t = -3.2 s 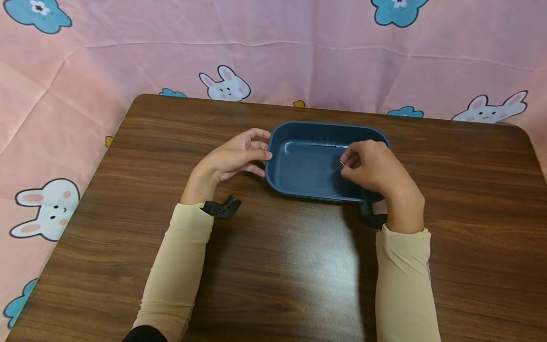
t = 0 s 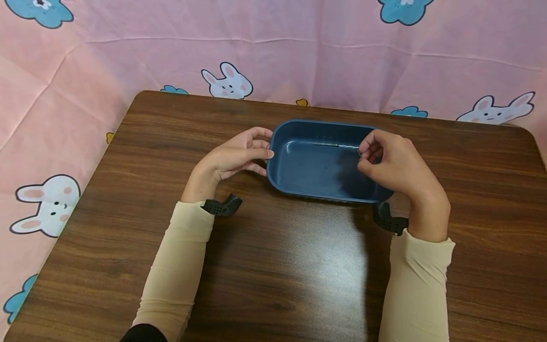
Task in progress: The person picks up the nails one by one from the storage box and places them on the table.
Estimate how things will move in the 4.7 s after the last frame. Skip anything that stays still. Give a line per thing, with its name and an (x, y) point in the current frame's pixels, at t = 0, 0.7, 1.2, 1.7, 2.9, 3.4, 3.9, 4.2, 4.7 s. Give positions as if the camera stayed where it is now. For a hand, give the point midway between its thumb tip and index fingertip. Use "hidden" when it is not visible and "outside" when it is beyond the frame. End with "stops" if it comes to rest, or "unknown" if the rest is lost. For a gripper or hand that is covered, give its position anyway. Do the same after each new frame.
thin metal nail: (361, 156) (362, 152) (366, 150) (368, 148) (370, 148) (377, 146) (378, 145) (383, 145) (389, 146)
right hand: (352, 158) (354, 154) (358, 152) (360, 151) (362, 151) (369, 151) (370, 150) (374, 149) (381, 150)

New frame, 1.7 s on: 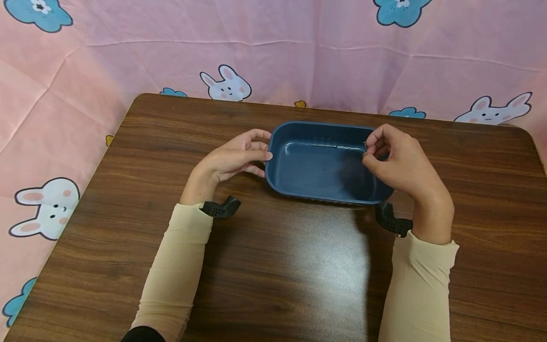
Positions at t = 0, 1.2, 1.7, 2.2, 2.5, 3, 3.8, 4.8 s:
thin metal nail: (366, 149) (368, 149) (375, 147) (376, 146) (380, 146) (386, 147) (393, 148) (402, 149)
right hand: (358, 152) (360, 152) (367, 152) (368, 151) (372, 150) (379, 151) (385, 151) (393, 153)

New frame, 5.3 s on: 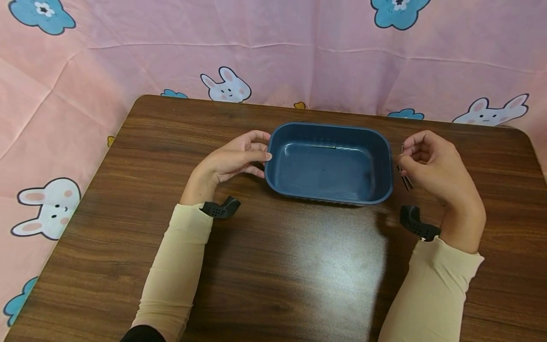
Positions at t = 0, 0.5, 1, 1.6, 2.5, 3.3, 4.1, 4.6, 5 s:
thin metal nail: (402, 151) (403, 152) (403, 154) (405, 156) (405, 160) (406, 162) (405, 163) stops
right hand: (393, 154) (394, 156) (396, 159) (396, 160) (397, 163) (397, 166) (396, 166) stops

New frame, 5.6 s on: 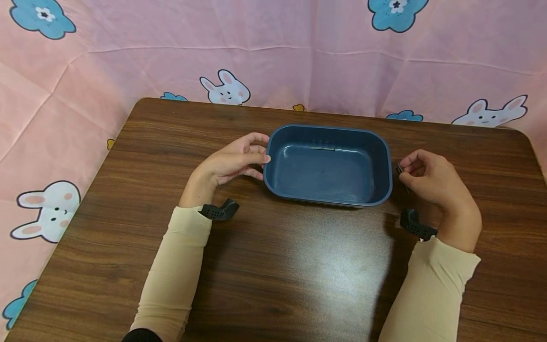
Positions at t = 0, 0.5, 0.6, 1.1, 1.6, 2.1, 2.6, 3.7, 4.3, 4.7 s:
thin metal nail: (400, 169) (399, 170) (399, 171) (399, 172) (399, 174) (399, 177) (402, 180) stops
right hand: (392, 171) (391, 172) (391, 173) (389, 174) (390, 175) (392, 175) (393, 167) (401, 134) (370, 125) (342, 127)

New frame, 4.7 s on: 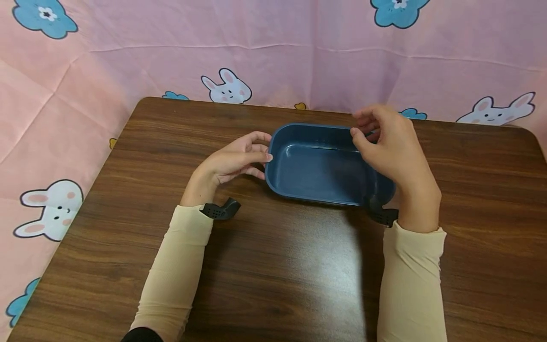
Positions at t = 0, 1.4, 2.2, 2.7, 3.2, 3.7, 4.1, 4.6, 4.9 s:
thin metal nail: (327, 147) (327, 147) (325, 147) (326, 152) (321, 159) (324, 160) (326, 159) (337, 159) (338, 155)
right hand: (344, 126) (324, 144) (324, 152) (326, 156) (319, 159) (322, 162) (321, 165) (328, 160) (329, 158)

